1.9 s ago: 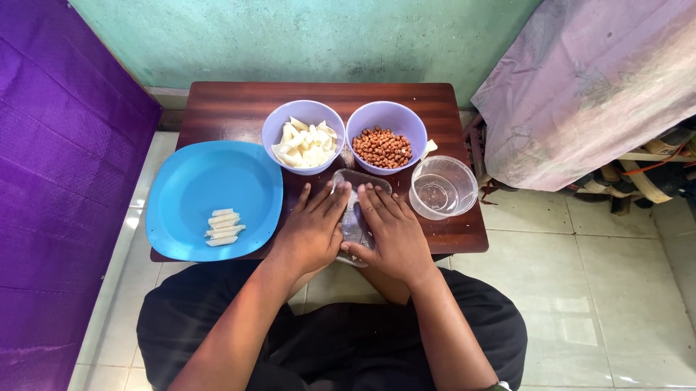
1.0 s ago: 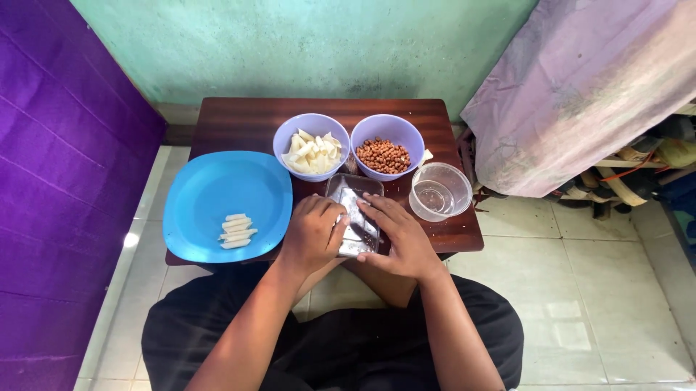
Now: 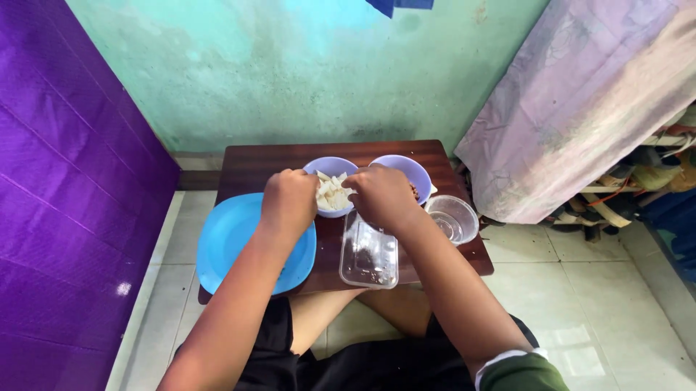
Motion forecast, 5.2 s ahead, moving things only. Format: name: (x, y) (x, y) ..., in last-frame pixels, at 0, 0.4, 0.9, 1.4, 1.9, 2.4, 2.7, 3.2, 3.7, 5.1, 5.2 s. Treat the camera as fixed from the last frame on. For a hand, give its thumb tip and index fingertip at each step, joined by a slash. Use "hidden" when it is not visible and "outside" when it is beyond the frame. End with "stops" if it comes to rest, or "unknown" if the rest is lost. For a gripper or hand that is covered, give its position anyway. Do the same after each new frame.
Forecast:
white folded pastry wrapper: hidden hidden (330, 186) (333, 196) (347, 219) (345, 210) (331, 173) (322, 178) hidden hidden hidden
left hand: (309, 190)/(312, 192) (314, 192)/(312, 192) (320, 191)/(317, 190) (321, 199)/(330, 193) (339, 228)/(339, 216) (327, 210)/(336, 216) (310, 173)/(321, 178) (308, 192)/(311, 193) (317, 198)/(310, 197) (330, 200)/(325, 199) (329, 201)/(324, 200)
right hand: (355, 197)/(352, 193) (332, 197)/(337, 190) (332, 189)/(334, 184) (345, 200)/(340, 191) (356, 217)/(353, 219) (354, 210)/(353, 213) (341, 177)/(342, 180) (335, 185)/(330, 185) (328, 192)/(328, 186) (344, 196)/(345, 193) (345, 196)/(345, 193)

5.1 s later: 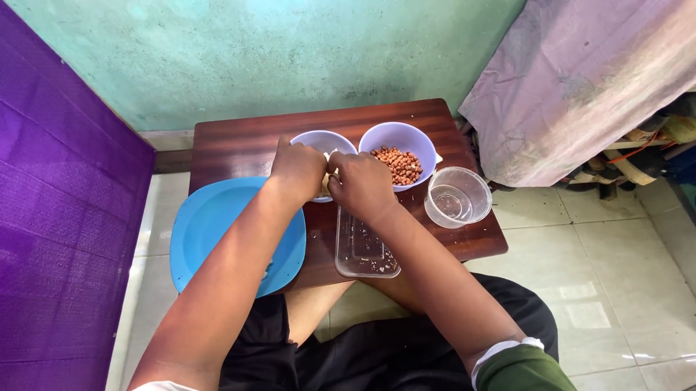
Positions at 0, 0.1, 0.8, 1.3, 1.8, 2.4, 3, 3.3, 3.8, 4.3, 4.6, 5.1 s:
white folded pastry wrapper: hidden hidden (337, 166) (393, 166) (382, 234) (386, 236) (387, 239) (385, 241) (386, 239) (390, 239) (404, 240) (521, 262)
left hand: (319, 181)/(314, 180) (318, 182)/(313, 181) (324, 175)/(316, 171) (383, 167)/(395, 154) (376, 237)/(390, 225) (377, 242)/(380, 235) (377, 244)/(378, 238) (377, 245)/(379, 239) (374, 243)/(376, 236) (378, 243)/(382, 236) (395, 247)/(395, 245) (516, 255)/(511, 252)
right hand: (334, 178)/(335, 173) (335, 178)/(335, 174) (347, 176)/(347, 172) (396, 188)/(395, 179) (388, 237)/(385, 229) (386, 240)/(385, 224) (386, 242)/(387, 227) (385, 241)/(385, 230) (380, 247)/(381, 231) (385, 245)/(385, 235) (400, 241)/(403, 234) (500, 261)/(513, 253)

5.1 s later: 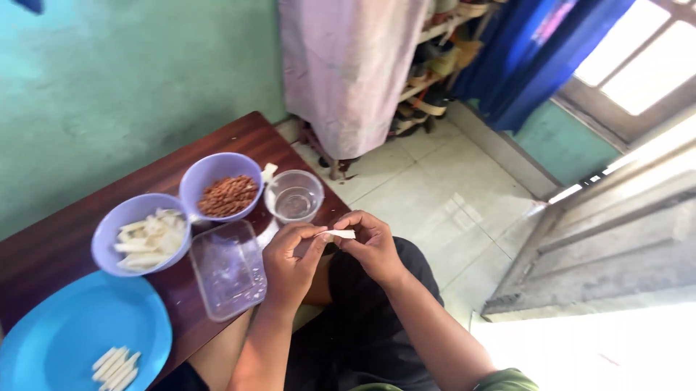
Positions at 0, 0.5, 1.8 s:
white folded pastry wrapper: (340, 234) (379, 231) (225, 266)
left hand: (329, 233)/(324, 232) (375, 236)/(370, 228) (220, 275)/(217, 272)
right hand: (332, 238)/(336, 228) (372, 237)/(378, 223) (235, 263)/(224, 255)

